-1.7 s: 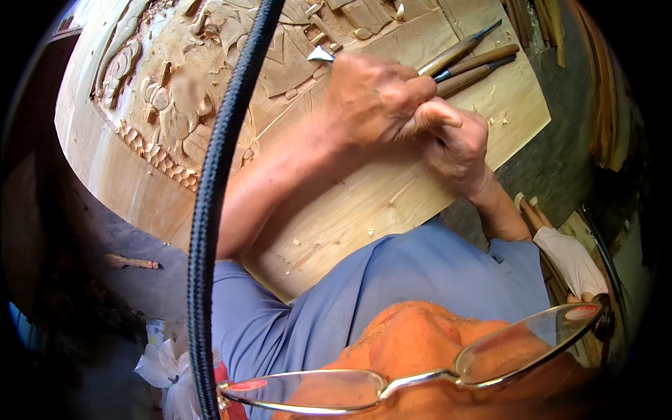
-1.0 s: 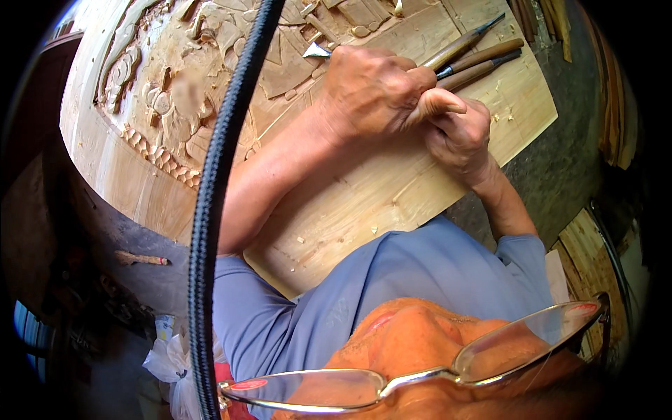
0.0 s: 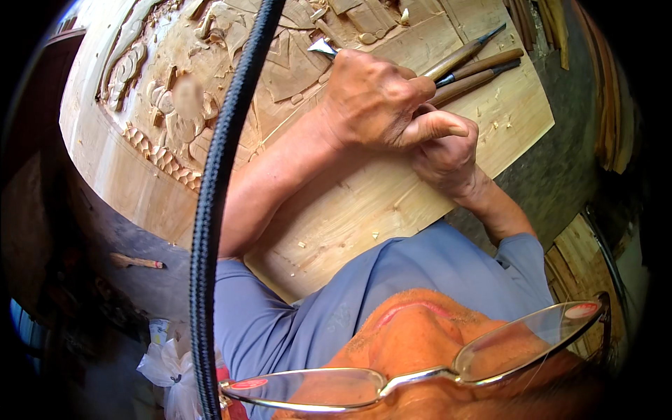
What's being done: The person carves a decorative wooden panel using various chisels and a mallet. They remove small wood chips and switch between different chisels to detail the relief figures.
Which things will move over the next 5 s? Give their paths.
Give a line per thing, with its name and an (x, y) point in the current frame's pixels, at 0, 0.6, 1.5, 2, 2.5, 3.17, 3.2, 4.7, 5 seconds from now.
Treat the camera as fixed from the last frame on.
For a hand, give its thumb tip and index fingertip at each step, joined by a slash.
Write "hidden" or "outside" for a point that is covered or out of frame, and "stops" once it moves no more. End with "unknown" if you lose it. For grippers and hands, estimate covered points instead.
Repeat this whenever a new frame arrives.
wide fishtail chisel with shiny blade: (375, 84) (376, 89) (375, 85) (387, 88) (396, 105) (529, 55) (539, 34) hidden hidden
left hand: (455, 135)/(398, 106) (458, 139)/(400, 109) (461, 132)/(400, 106) (461, 163)/(413, 110) (455, 171)/(418, 125) (324, 139)/(312, 118) (309, 142)/(295, 122) (435, 136)/(442, 105) (393, 163)/(381, 115)
right hand: (393, 130)/(408, 131) (404, 127)/(414, 130) (407, 124)/(415, 126) (408, 131)/(422, 130) (413, 147)/(426, 143) (535, 68)/(520, 46) (547, 48)/(532, 26) unknown

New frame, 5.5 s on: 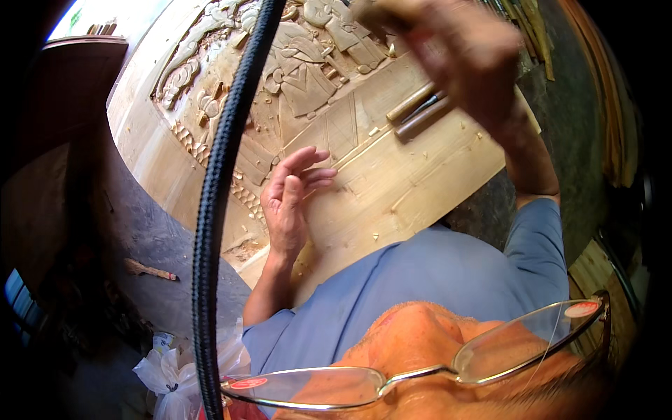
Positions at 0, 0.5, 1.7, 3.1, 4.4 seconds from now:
long dark fishtail chisel with wooden handle: (404, 26) (317, 156) (314, 153) (418, 34) (370, 66)
left hand: (290, 176)/(311, 148) (232, 196)/(287, 147) (250, 181)/(287, 142) (439, 52)/(432, 2) (370, 49)/(357, 11)
right hand: (400, 24)/(387, 16) (310, 222)/(309, 190) (315, 230)/(314, 187) (474, 17)/(472, 15) (392, 39)/(387, 34)

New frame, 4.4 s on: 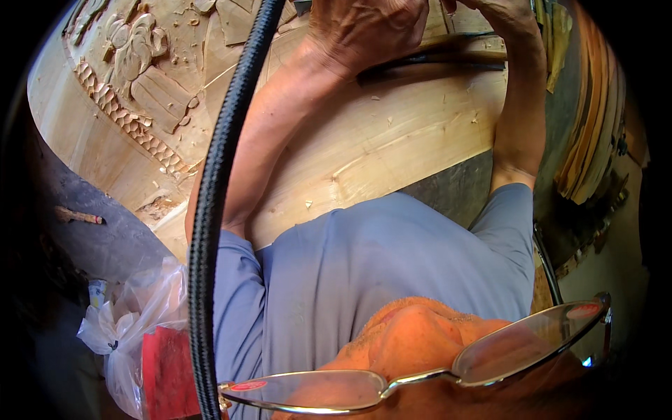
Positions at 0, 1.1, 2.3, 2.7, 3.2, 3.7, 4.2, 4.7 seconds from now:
long dark fishtail chisel with wooden handle: (394, 3) outside outside outside outside outside outside outside

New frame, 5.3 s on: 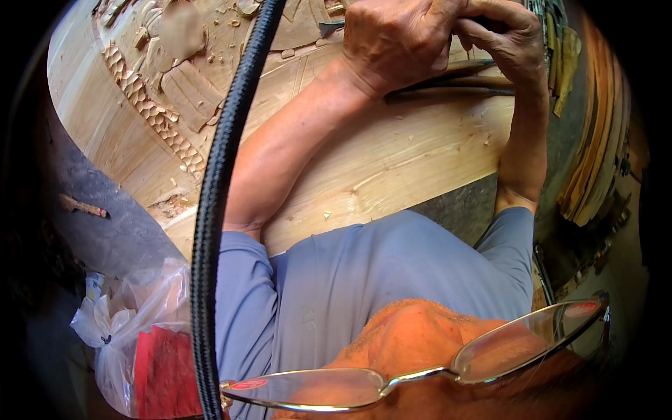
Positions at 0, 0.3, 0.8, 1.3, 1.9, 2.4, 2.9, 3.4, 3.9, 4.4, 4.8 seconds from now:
long dark fishtail chisel with wooden handle: (414, 20) (413, 21) (415, 19) (406, 19) (453, 30) (560, 116) (524, 97) (424, 155) (395, 179) (382, 218) (578, 142)
left hand: (450, 6)/outside (444, 11)/outside (443, 11)/outside (437, 8)/outside (465, 53)/(488, 22) (404, 142)/(409, 96) (380, 207)/(379, 197) (404, 276)/(432, 274) (363, 213)/(376, 202) (330, 201)/(355, 187) (359, 215)/(359, 173)
right hand: (454, 23)/(449, 16) (450, 24)/(445, 17) (453, 24)/(448, 20) (444, 22)/(439, 18) (486, 33)/(480, 29) (562, 154)/(560, 114) (525, 126)/(525, 94) (434, 182)/(430, 153) (415, 191)/(409, 180) (402, 234)/(388, 213) (608, 169)/(592, 155)

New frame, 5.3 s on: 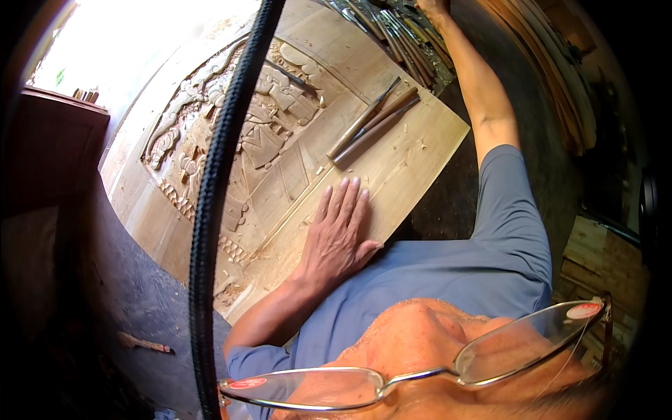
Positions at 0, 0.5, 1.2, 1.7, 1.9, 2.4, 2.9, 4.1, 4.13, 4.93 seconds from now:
steel fishtail gouge with wooden handle: hidden outside (319, 224) (297, 253) (296, 245) stops
left hand: (385, 246)/(363, 191) (392, 236)/(384, 185) (259, 262)/(276, 234) (293, 235)/(304, 240) (292, 228)/(301, 232) (296, 228)/(303, 233) (296, 227)/(301, 238) (292, 232)/(296, 245) stops
right hand: outside outside (296, 266)/(297, 249) (304, 297)/(302, 285) (306, 306)/(304, 282) (306, 308)/(310, 283) (304, 304)/(309, 283) (302, 302)/(307, 287) (301, 303)/(307, 288) (303, 297)/(307, 286)

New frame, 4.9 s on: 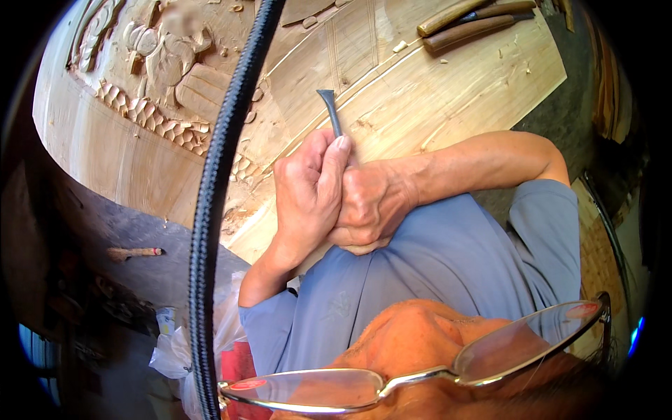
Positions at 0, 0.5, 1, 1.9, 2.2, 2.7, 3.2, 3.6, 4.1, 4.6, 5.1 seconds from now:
steel fishtail gouge with wooden handle: (344, 160) (346, 165) (348, 162) (340, 166) (347, 155) (351, 153) (361, 161) (362, 156) stops
left hand: (340, 140)/(343, 154) (342, 140)/(347, 156) (343, 139)/(349, 152) (335, 148)/(345, 148) (342, 140)/(351, 133) (349, 158)/(331, 123) (396, 230)/(358, 147) (398, 230)/(365, 147) (407, 242)/(370, 149) (408, 253)/(374, 154) (408, 247)/(372, 155)
right hand: (350, 236)/(358, 220) (353, 246)/(369, 229) (357, 241)/(367, 224) (353, 242)/(361, 227) (357, 229)/(363, 214) (359, 230)/(364, 215) (363, 230)/(368, 216) (366, 226)/(366, 212) (369, 224)/(365, 208) (374, 233)/(373, 214) (374, 230)/(371, 213)

